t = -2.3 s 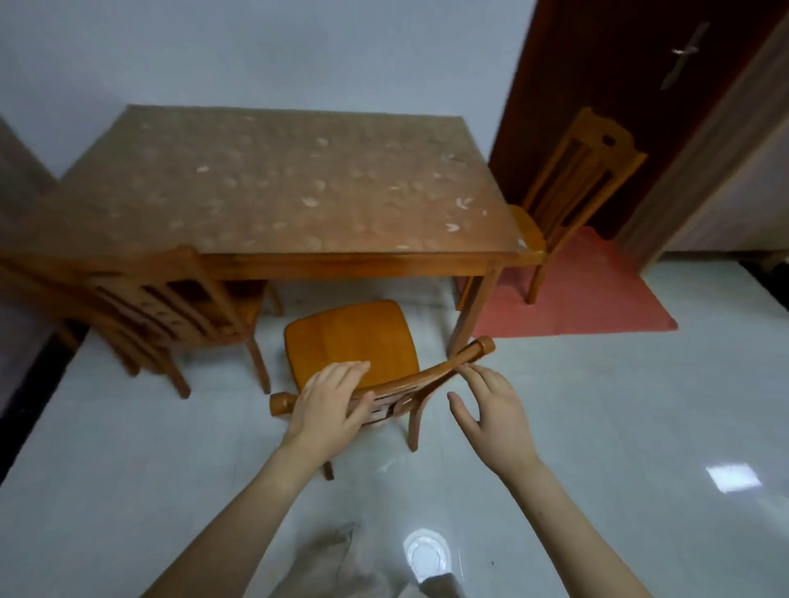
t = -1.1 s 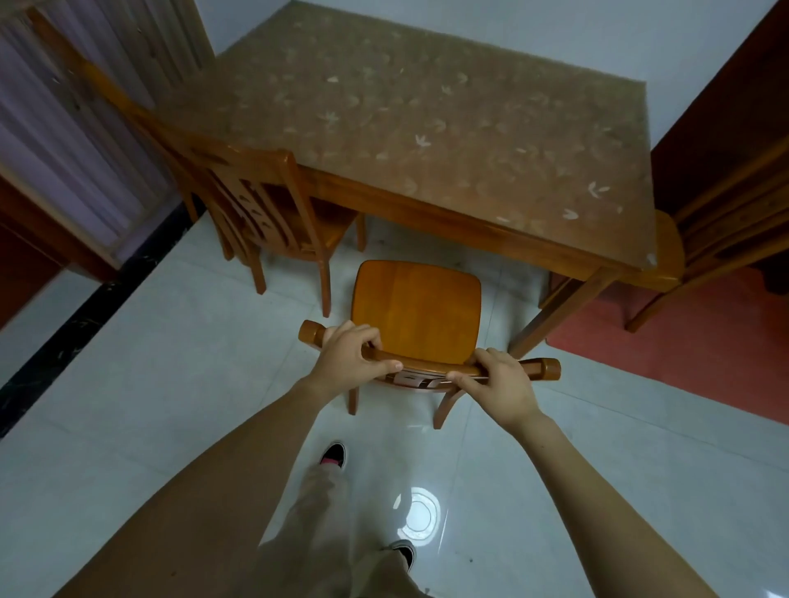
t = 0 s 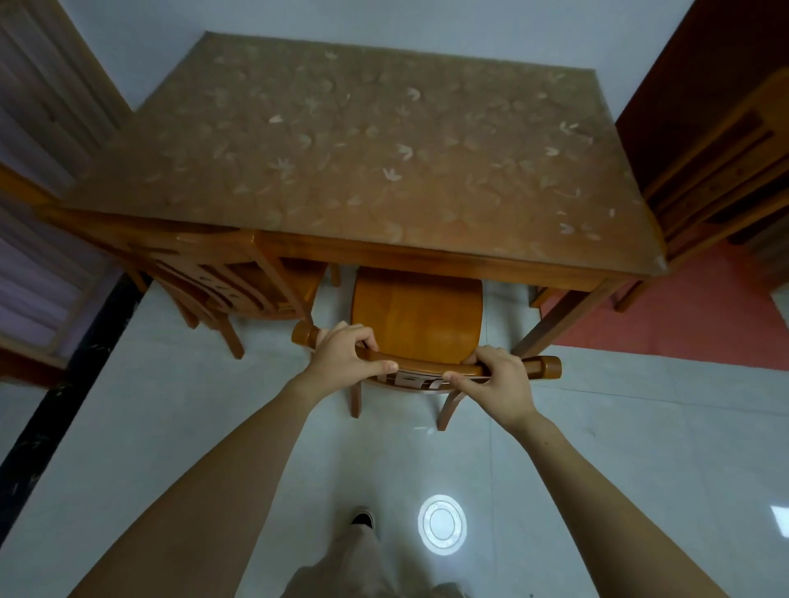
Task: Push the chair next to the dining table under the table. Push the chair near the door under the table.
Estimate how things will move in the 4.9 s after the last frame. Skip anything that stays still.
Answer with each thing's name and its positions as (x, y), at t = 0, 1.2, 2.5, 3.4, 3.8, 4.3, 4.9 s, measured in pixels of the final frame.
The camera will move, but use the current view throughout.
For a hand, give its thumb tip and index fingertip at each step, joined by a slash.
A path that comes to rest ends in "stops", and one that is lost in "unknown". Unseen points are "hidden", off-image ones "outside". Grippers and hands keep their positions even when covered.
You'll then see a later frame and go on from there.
wooden slat-back chair: (415, 349) (435, 322) (425, 293) stops
left hand: (397, 362)/(377, 353) (426, 264)/(404, 262) (435, 262)/(438, 219) (552, 486)/(545, 441) outside outside outside
right hand: (448, 368)/(464, 372) (465, 276)/(485, 280) (466, 277)/(479, 246) (630, 544)/(636, 509) outside outside outside

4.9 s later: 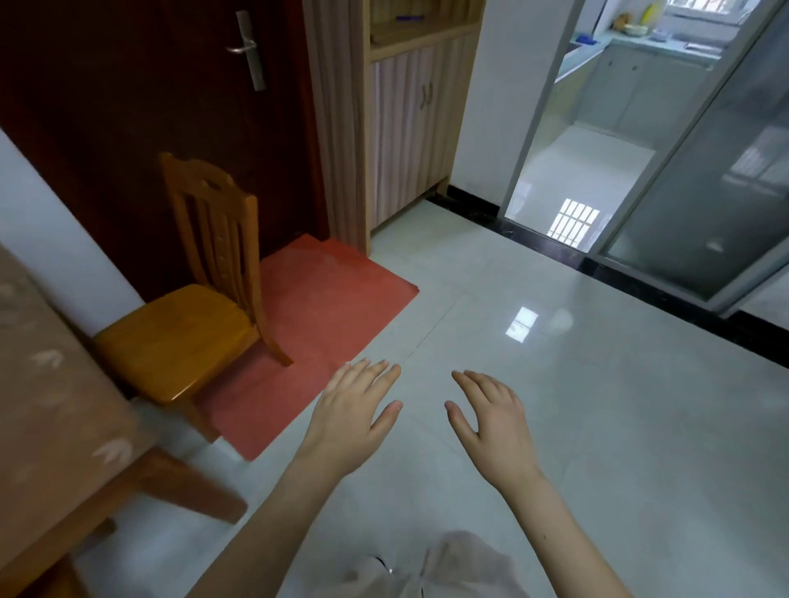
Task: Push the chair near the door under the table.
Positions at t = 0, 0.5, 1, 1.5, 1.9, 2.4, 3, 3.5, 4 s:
wooden slat-back chair: (210, 296) (210, 296) (210, 296) (210, 296) (210, 296) (198, 279) (208, 296) (199, 299) (177, 309)
left hand: (396, 399)/(394, 371) (387, 257)/(380, 257) (324, 190)/(315, 189) (237, 134)/(225, 134) (220, 130)/(204, 135) (210, 141)/(193, 157) (216, 161)/(222, 177) (209, 166)/(216, 183) (185, 172)/(192, 193)
right hand: (453, 400)/(454, 377) (418, 253)/(416, 248) (349, 184)/(346, 184) (266, 124)/(261, 128) (238, 115)/(229, 123) (198, 122)/(178, 130) (206, 159)/(201, 173) (199, 160)/(193, 173) (178, 172)/(175, 186)

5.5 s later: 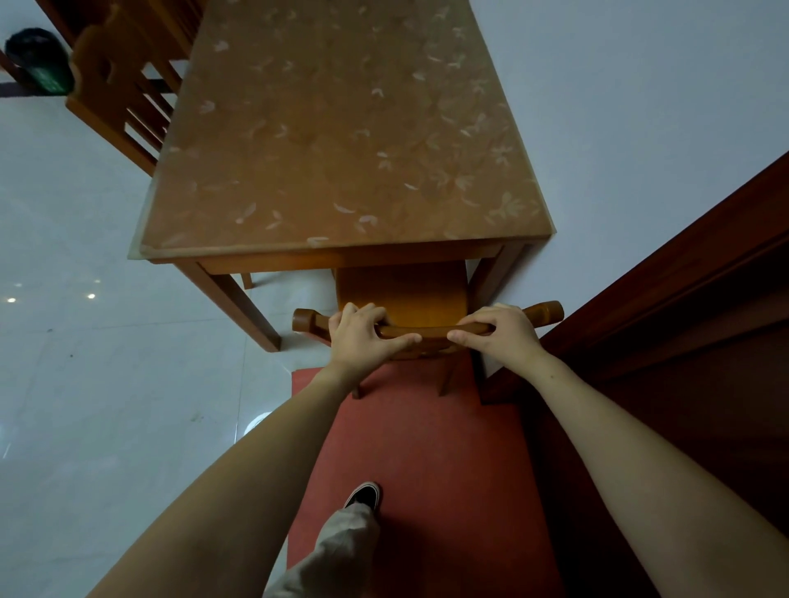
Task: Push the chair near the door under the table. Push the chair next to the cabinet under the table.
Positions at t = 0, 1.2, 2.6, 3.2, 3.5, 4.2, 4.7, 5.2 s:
wooden slat-back chair: (413, 323) (425, 309) (435, 299) (426, 278) stops
left hand: (420, 331)/(391, 332) (443, 281)/(417, 285) (435, 253)/(413, 259) (397, 260)/(397, 215) (309, 523)/(307, 443) outside outside outside
right hand: (451, 328)/(454, 330) (470, 279)/(471, 279) (463, 252)/(469, 252) (461, 296)/(461, 271) (388, 529)/(395, 450) outside outside outside

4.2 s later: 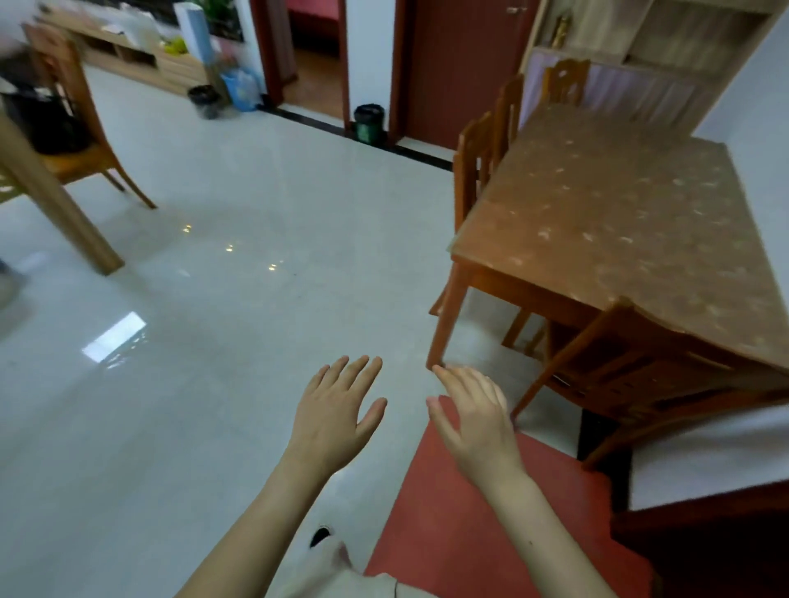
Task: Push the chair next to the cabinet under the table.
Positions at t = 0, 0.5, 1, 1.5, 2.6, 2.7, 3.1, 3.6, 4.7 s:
left hand: (381, 397)/(375, 363) (250, 278)/(253, 265) (280, 168)/(281, 170) (289, 126)/(290, 132) (375, 31)/(378, 34) (383, 34)/(386, 38) (414, 22)/(419, 26) (449, 28)/(454, 33) (543, 23)/(551, 30)
right hand: (433, 396)/(435, 371) (306, 286)/(317, 271) (327, 176)/(334, 174) (332, 130)/(338, 134) (397, 41)/(402, 43) (402, 44)/(407, 47) (428, 32)/(435, 36) (460, 35)/(467, 41) (536, 35)/(547, 31)

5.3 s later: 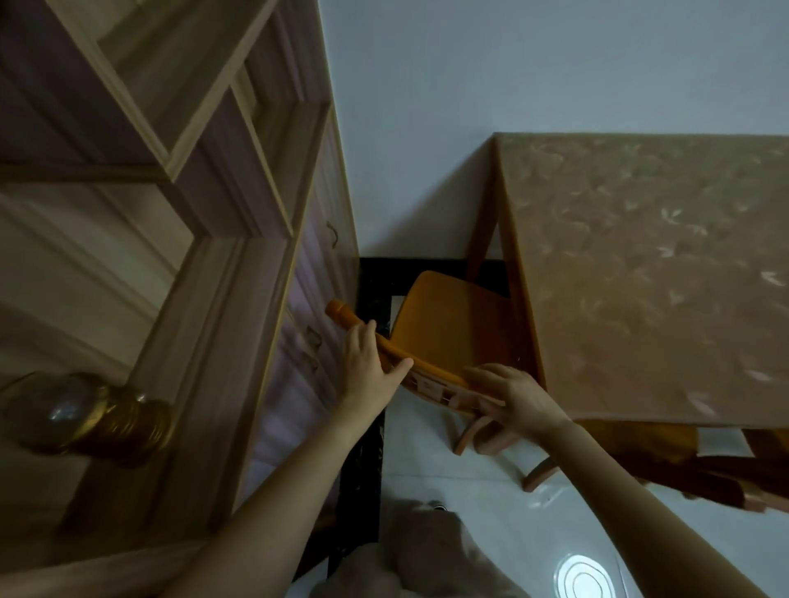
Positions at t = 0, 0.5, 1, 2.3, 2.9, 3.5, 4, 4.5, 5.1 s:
wooden slat-back chair: (438, 358) (432, 343) (418, 297) (419, 294) (414, 270) (413, 245) (414, 247) (436, 237) (459, 223)
left hand: (410, 355)/(368, 317) (413, 349)/(364, 319) (383, 276)/(349, 248) (388, 264)/(358, 233) (374, 231)/(354, 200) (377, 192)/(357, 162) (384, 214)/(374, 190) (417, 191)/(406, 168) (451, 178)/(440, 156)
right hand: (473, 396)/(462, 367) (471, 387)/(452, 358) (417, 316)/(414, 297) (415, 306)/(415, 302) (392, 270)/(395, 266) (383, 231)/(387, 227) (386, 247)/(393, 223) (417, 227)/(424, 207) (448, 211)/(454, 191)

